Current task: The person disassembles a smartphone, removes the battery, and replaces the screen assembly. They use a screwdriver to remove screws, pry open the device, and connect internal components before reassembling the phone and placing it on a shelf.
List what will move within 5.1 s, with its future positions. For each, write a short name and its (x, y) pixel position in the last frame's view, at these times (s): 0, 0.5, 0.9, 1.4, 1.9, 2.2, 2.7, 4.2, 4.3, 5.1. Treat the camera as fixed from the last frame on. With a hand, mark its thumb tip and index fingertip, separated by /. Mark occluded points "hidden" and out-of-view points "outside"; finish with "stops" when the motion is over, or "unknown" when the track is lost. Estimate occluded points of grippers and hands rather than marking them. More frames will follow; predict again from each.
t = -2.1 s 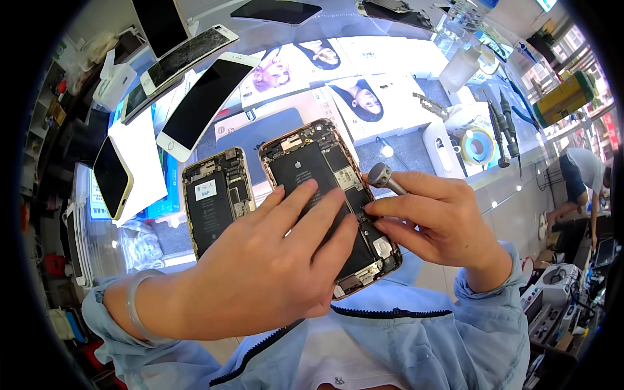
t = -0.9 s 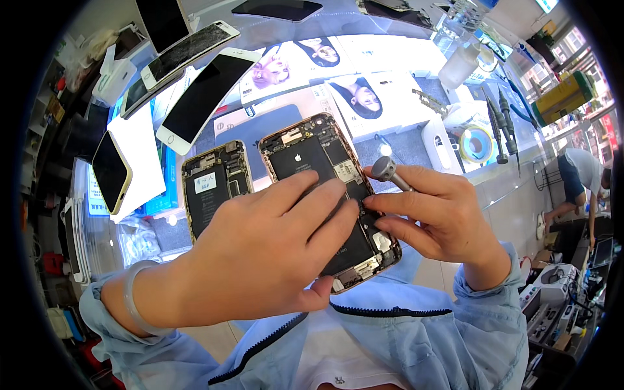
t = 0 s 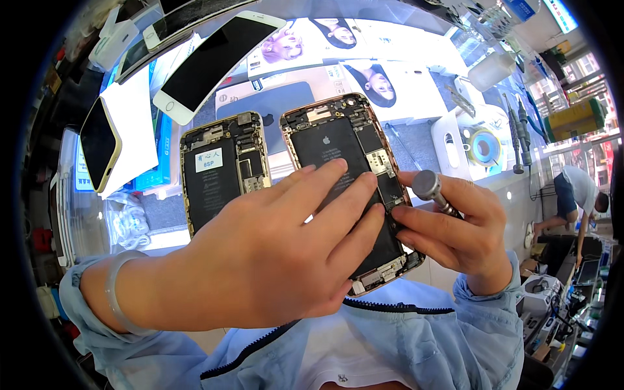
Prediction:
silver precision screwdriver: (448, 208) (448, 220) (437, 219) (425, 222) (432, 211) (434, 212) (430, 214) (425, 199) (433, 195) (463, 184)
left hand: (330, 271)/(369, 216) (334, 268)/(373, 227) (347, 272)/(367, 226) (362, 276)/(363, 225) (327, 280)/(379, 225) (329, 279)/(378, 227) (331, 278)/(375, 224) (334, 281)/(371, 208) (333, 281)/(372, 209) (334, 302)/(370, 174)
right hand: (404, 236)/(406, 212) (410, 237)/(414, 219) (407, 236)/(409, 218) (405, 233)/(403, 221) (413, 233)/(408, 215) (411, 230)/(406, 218) (410, 230)/(405, 217) (409, 229)/(405, 211) (414, 224)/(410, 207) (430, 201)/(431, 171)

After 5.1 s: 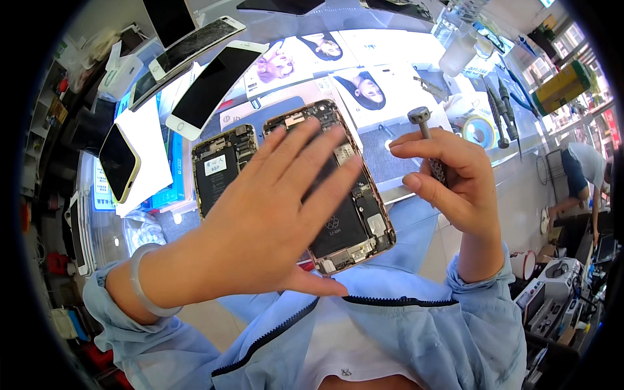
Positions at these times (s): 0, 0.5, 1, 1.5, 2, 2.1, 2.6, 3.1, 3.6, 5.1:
silver precision screwdriver: (434, 161) (434, 167) (374, 238) (464, 123) (441, 110) (445, 109) (456, 123) stops
open rose-gold phone body: (331, 187) (332, 186) (327, 190) (328, 186) (328, 186) (328, 186) (328, 183) (312, 185) (305, 180) (283, 215)
open gold phone body with white sticker: (228, 181) (228, 181) (228, 181) (228, 181) (243, 228) (240, 234) (243, 223) (214, 225) (187, 232) (187, 232)
white phone screen assembly: (214, 88) (214, 88) (214, 88) (214, 88) (214, 88) (214, 88) (214, 88) (214, 88) (213, 87) (257, 59)
left hand: (331, 284)/(346, 162) (333, 275)/(334, 149) (314, 244)/(320, 134) (269, 302)/(261, 179) (234, 275)/(253, 246) (233, 277)/(251, 253) (238, 272)/(250, 244) (238, 290)/(227, 243) (164, 129)/(183, 98) (131, 22)/(155, 2)
right hand: (408, 181)/(403, 154) (402, 187)/(399, 158) (359, 269)/(358, 243) (468, 155)/(449, 130) (457, 128)/(445, 106) (452, 132)/(443, 107) (378, 265)/(372, 201) (358, 265)/(345, 229) (356, 259)/(339, 229) (283, 72)/(261, 36)

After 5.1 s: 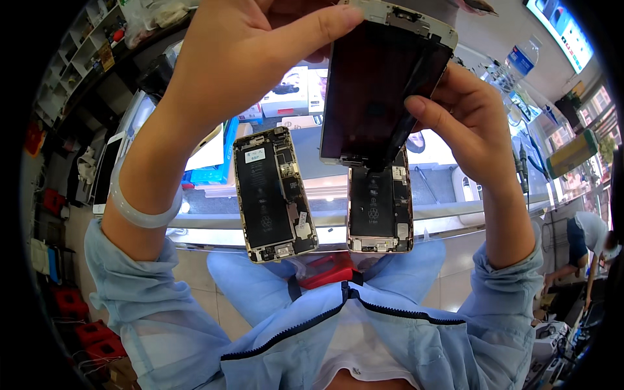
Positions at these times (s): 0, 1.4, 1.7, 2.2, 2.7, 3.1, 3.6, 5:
open rose-gold phone body: (380, 197) (382, 190) (382, 190) (384, 213) (384, 198) (385, 199) (404, 232) (358, 252)
white phone screen assembly: (383, 88) (411, 112) (406, 97) (386, 179) (388, 190) (389, 191) (410, 221) (360, 249)
left hand: (349, 19)/(353, 15) (367, 128)/(361, 127) (365, 126)/(352, 129) (343, 161)/(370, 135) (342, 205)/(358, 126) (382, 153)/(367, 123) (400, 196)/(401, 162) (355, 264)/(348, 189)
right hand: (413, 106)/(400, 77) (428, 137)/(437, 87) (419, 150)/(429, 118) (419, 232)/(415, 199) (421, 250)/(408, 227) (366, 258)/(396, 223) (395, 290)/(412, 266) (362, 329)/(366, 289)

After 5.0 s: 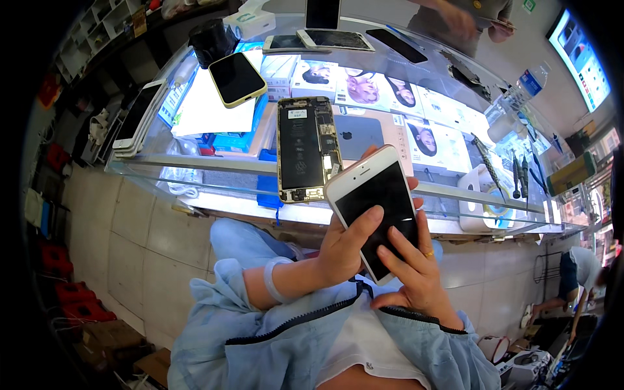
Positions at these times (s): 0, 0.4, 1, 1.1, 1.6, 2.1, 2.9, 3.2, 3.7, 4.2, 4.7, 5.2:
open rose-gold phone body: (377, 214) (402, 232) (384, 241) (380, 241) (381, 241) (385, 229) (377, 131) (367, 124) stops
open gold phone body with white sticker: (308, 149) (308, 149) (308, 149) (308, 149) (308, 149) (308, 149) (308, 149) (308, 149) (308, 149) (301, 162) (294, 161) (281, 164)
white phone screen assembly: (378, 214) (408, 246) (386, 246) (382, 246) (382, 246) (387, 233) (482, 195) (474, 181) (467, 143) (351, 124) (330, 131) (316, 154)
left hand: (381, 211)/(378, 152) (387, 251)/(399, 218) (371, 252)/(376, 235) (368, 250)/(373, 232) (366, 247)/(367, 226) (378, 320)/(375, 160) (352, 104)/(357, 95) (357, 105)/(335, 77) (296, 159)/(315, 94) (295, 203)/(284, 136) (287, 206)/(277, 132) (284, 198)/(259, 122)
right hand: (369, 297)/(381, 251) (443, 260)/(451, 243) (426, 248)/(433, 234) (425, 248)/(433, 232) (418, 258)/(437, 225) (396, 276)/(425, 212) (493, 259)/(474, 199) (510, 208)/(460, 184) (518, 184)/(449, 147) (414, 116)/(370, 135) (380, 130)/(351, 124) (339, 203)/(341, 136)

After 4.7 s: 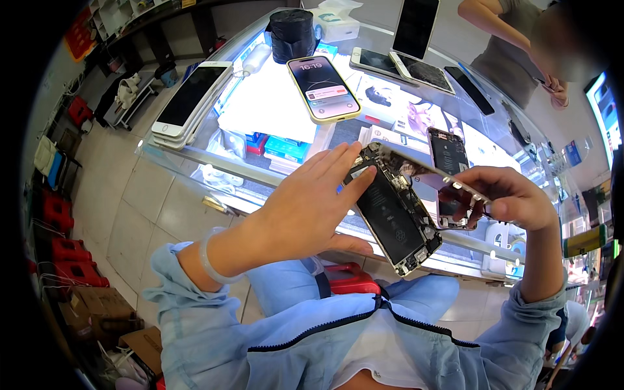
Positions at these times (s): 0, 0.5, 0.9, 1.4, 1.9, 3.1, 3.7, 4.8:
open gold phone body with white sticker: (392, 210) (385, 214) (391, 219) (379, 228) (358, 286) (394, 259) (393, 269) (370, 281)
white phone screen assembly: (436, 190) (409, 203) (395, 215) (384, 225) (366, 285) (417, 251) (439, 254) (463, 237)
left hand: (365, 247)/(371, 169) (367, 240)/(359, 156) (363, 249)/(355, 167) (345, 288)/(332, 249) (366, 333)/(374, 273) (374, 297)/(401, 239) (364, 287)/(398, 226) (309, 298)/(390, 230)
right hand: (490, 212)/(450, 185) (421, 256)/(437, 193) (404, 279)/(419, 208) (411, 276)/(414, 215) (391, 327)/(397, 285) (420, 313)/(432, 261) (443, 324)/(448, 256) (507, 297)/(451, 233)

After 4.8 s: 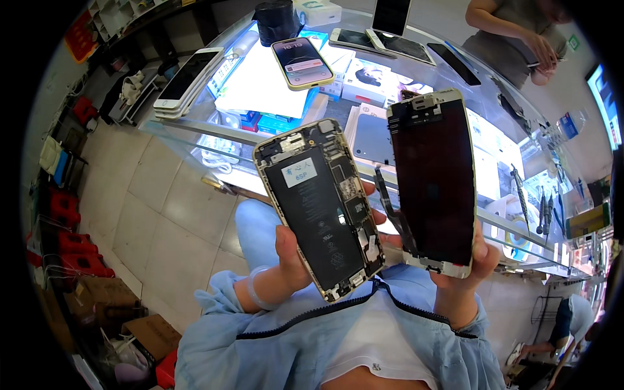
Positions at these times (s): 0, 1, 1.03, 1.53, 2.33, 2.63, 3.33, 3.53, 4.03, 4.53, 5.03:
open gold phone body with white sticker: (322, 207) (314, 206) (313, 205) (313, 210) (311, 226) (280, 224) (266, 211) (304, 222) (316, 238) (266, 246) (281, 239)
white phone screen assembly: (434, 180) (415, 193) (421, 191) (449, 137) (398, 147) (404, 146) (420, 143) (430, 145) (408, 170) (348, 193) (303, 170)
left hand: (266, 225)/(357, 175) (277, 238)/(350, 169) (276, 239)/(351, 169) (274, 223)/(334, 174) (269, 215)/(339, 184) (232, 264)/(324, 174) (187, 264)/(312, 168) (296, 274)/(330, 174) (273, 315)/(349, 200) (245, 341)/(353, 217) (247, 337)/(357, 208)
right hand: (491, 246)/(425, 183) (457, 282)/(420, 196) (460, 280)/(421, 194) (528, 197)/(431, 113) (496, 182)/(399, 134) (489, 165)/(390, 128) (492, 195)/(410, 138) (474, 222)/(417, 145) (416, 250)/(414, 168) (384, 260)/(370, 189) (364, 238)/(364, 184)

